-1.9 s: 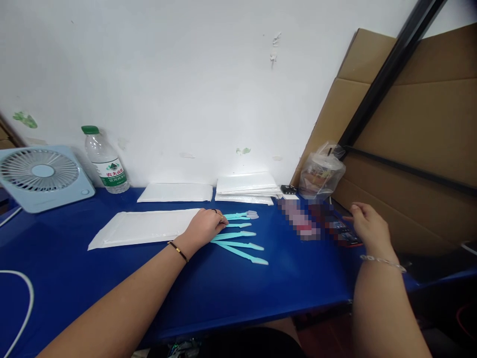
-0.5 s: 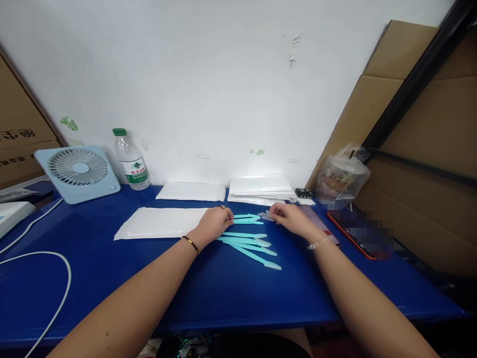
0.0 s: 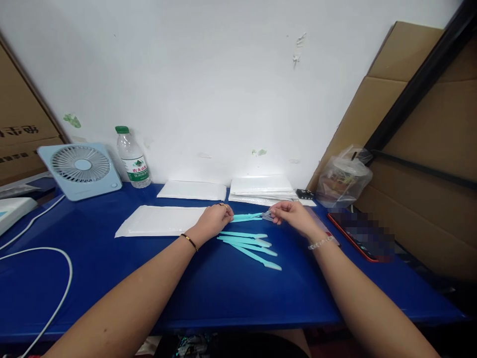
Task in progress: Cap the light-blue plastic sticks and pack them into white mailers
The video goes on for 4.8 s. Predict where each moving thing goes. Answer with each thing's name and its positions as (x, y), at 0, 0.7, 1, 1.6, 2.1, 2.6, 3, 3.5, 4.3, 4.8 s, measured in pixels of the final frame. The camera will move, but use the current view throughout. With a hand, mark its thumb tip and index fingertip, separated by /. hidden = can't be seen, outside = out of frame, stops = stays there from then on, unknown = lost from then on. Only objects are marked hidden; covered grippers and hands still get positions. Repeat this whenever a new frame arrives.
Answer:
small clear plastic cap: hidden hidden (266, 219) (266, 222) (265, 222) (264, 222) (261, 222) (259, 221) (259, 223) (261, 227)
left hand: (232, 218)/(231, 219) (239, 228)/(237, 226) (233, 221)/(231, 223) (232, 220)/(230, 225) (232, 221)/(230, 225) (230, 221)/(228, 225) (229, 221)/(228, 224) (227, 221)/(226, 223) (230, 223)/(228, 225) (237, 220)/(238, 213)
right hand: (270, 210)/(270, 212) (270, 217)/(270, 217) (272, 218)/(269, 221) (270, 221)/(270, 223) (270, 222)/(270, 224) (269, 223)/(269, 224) (266, 223)/(266, 224) (265, 222)/(264, 223) (264, 224)/(266, 226) (267, 215)/(262, 215)

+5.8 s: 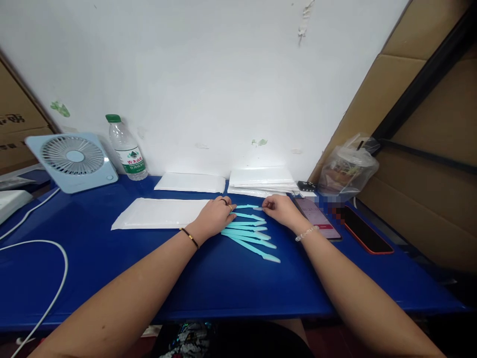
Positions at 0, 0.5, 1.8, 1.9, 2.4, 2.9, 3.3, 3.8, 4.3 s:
white padded mailer: (164, 214) (164, 214) (164, 214) (164, 214) (164, 214) (164, 214) (165, 215) (182, 188) (213, 223)
bunch of light-blue plastic sticks: (248, 234) (248, 234) (254, 250) (254, 253) (244, 241) (256, 306) (308, 263) (324, 263) (347, 309)
left hand: (236, 215)/(236, 209) (236, 215)/(236, 209) (244, 259)/(246, 252) (244, 263)/(246, 253) (264, 249)/(257, 255) outside/(253, 332) (192, 254)/(196, 202) (177, 175)/(185, 166) (191, 210)/(208, 204)
right hand: (263, 209)/(263, 209) (267, 210)/(265, 211) (265, 261)/(258, 256) (267, 266)/(258, 258) (231, 239)/(225, 228) outside/(228, 327) (300, 251)/(295, 259) (322, 243)/(306, 256) (358, 310)/(315, 308)

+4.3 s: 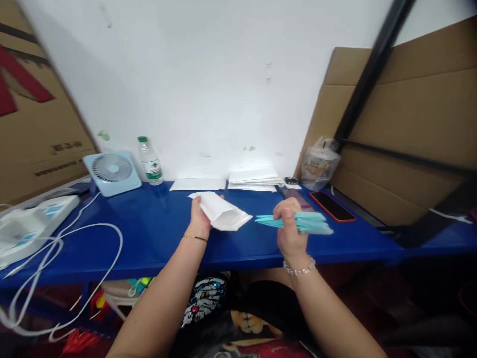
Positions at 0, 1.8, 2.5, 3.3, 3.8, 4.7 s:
white padded mailer: (220, 211) (242, 193) (247, 206) (228, 216) (228, 199) (254, 173)
bunch of light-blue plastic sticks: (295, 223) (246, 188) hidden hidden hidden hidden
right hand: (290, 209)/(277, 222) (236, 197)/(239, 188) (253, 208)/(248, 205) (245, 232)/(240, 226) (256, 198)/(252, 196) (264, 173)/(264, 168)

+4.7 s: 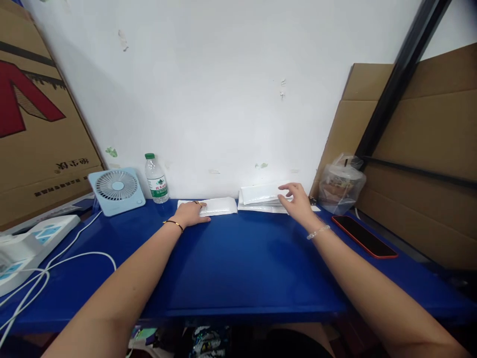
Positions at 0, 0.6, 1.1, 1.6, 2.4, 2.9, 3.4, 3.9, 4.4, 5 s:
white padded mailer: (208, 207) (210, 222) (231, 221) (236, 218) (187, 208) (182, 215) (185, 218) stops
bunch of light-blue plastic sticks: hidden hidden hidden (269, 240) (253, 242) (249, 240) (256, 241) (264, 243) (273, 248) (266, 257)
left hand: (211, 219)/(206, 205) (206, 236)/(205, 210) (226, 229)/(233, 216) (229, 224)/(236, 212) (177, 210)/(184, 191) (181, 225)/(183, 204) (218, 264)/(216, 241) (231, 252)/(226, 227) (257, 252)/(252, 226) (254, 233)/(250, 235)
right hand: (281, 196)/(280, 190) (272, 230)/(267, 225) (267, 249)/(263, 218) (262, 253)/(255, 226) (262, 247)/(254, 231) (262, 248)/(253, 232) (276, 248)/(265, 233) (286, 257)/(272, 238) (289, 246)/(282, 235) (270, 234)/(272, 233)

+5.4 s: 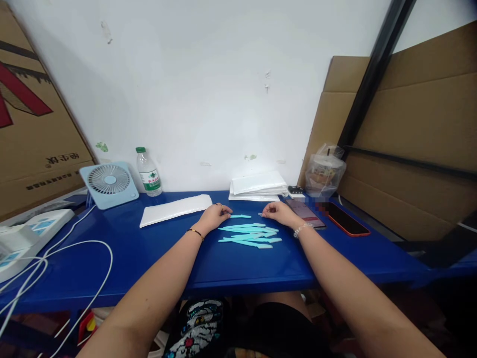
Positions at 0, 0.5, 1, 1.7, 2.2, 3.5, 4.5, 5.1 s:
left hand: (230, 215)/(231, 213) (238, 223)/(234, 225) (233, 219)/(230, 215) (242, 224)/(239, 221) (233, 219)/(233, 211) (234, 217)/(233, 217) (240, 223)/(242, 211) (242, 226)/(244, 213)
right hand: (261, 215)/(265, 215) (256, 225)/(259, 226) (265, 213)/(268, 214) (267, 222)/(270, 222) (264, 216)/(267, 215) (260, 217)/(266, 218) (259, 240)/(261, 236) (266, 220)/(269, 219)

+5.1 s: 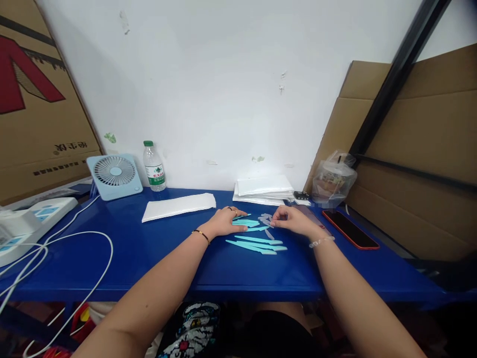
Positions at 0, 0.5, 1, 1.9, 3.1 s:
left hand: (247, 229)/(248, 215) (255, 230)/(253, 227) (249, 234)/(249, 219) (243, 231)/(243, 221) (247, 226)/(245, 222)

